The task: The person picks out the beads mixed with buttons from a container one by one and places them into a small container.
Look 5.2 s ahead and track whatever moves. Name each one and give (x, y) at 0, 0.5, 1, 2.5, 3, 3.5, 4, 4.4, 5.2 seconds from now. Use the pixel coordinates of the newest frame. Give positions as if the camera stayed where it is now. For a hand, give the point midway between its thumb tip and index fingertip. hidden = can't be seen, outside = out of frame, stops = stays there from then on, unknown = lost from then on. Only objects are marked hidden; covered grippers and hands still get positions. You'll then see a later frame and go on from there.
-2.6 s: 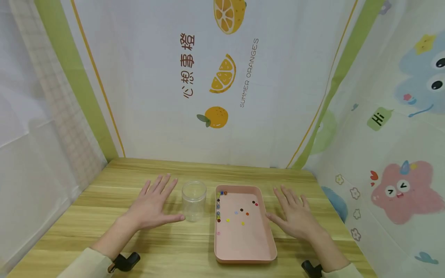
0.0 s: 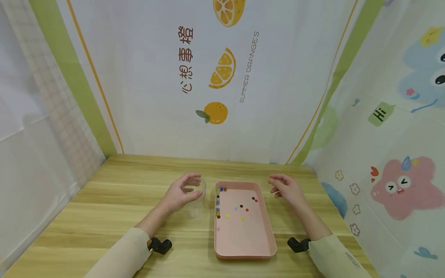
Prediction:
right hand: (267, 178) (252, 176) (236, 180) (222, 190) (221, 191) (220, 190) (221, 191) stops

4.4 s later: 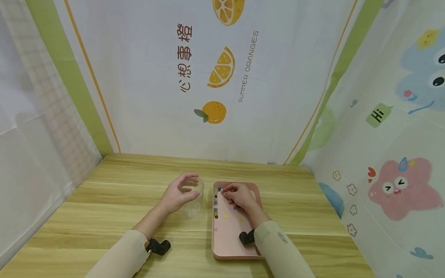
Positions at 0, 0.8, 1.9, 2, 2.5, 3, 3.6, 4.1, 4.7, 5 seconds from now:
amber glass bead: (222, 191) (225, 190) (222, 185) (222, 184) (224, 180) (226, 176) (226, 171) (224, 170) (217, 168) (212, 168)
right hand: (219, 193) (222, 192) (218, 183) (218, 182) (222, 179) (223, 175) (223, 171) (221, 170) (213, 168) (209, 168)

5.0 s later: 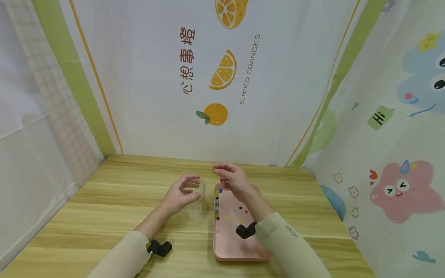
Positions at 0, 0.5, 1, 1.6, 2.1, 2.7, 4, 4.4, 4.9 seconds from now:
amber glass bead: (213, 169) (209, 170) (203, 171) (200, 174) (196, 177) hidden hidden hidden hidden
right hand: (210, 169) (205, 170) (200, 173) (197, 175) (193, 177) (192, 178) (212, 172) (218, 174) (226, 177)

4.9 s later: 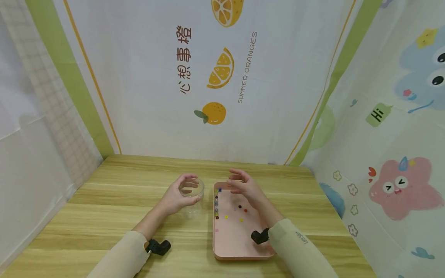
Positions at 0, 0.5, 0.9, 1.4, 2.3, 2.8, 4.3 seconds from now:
right hand: (225, 176) (229, 177) (227, 181) (221, 188) (215, 197) (213, 200) (212, 203)

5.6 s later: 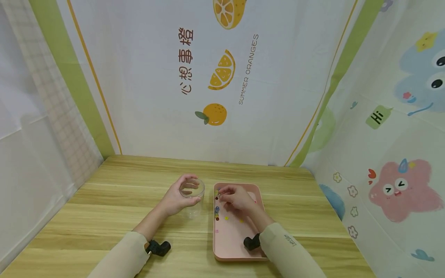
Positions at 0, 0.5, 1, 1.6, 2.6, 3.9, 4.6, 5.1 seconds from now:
clear grayish glass bead: (219, 197) (223, 192) (225, 187) (225, 182) (223, 176) (211, 171) (201, 169) (196, 173)
right hand: (215, 196) (219, 192) (222, 188) (222, 183) (219, 177) (207, 172) (197, 171) (192, 174)

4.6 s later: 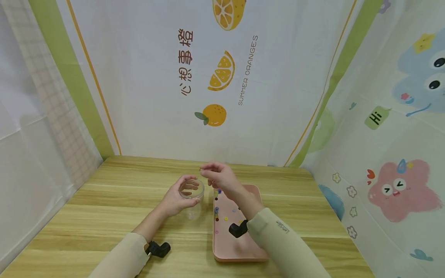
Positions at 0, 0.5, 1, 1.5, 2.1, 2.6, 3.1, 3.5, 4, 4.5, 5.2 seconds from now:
clear grayish glass bead: (201, 170) (196, 173) (194, 176) (192, 216) stops
right hand: (197, 171) (191, 175) (191, 177) (194, 172) (204, 169) (215, 170) (223, 176) (223, 181) (217, 188) (214, 196) (214, 207)

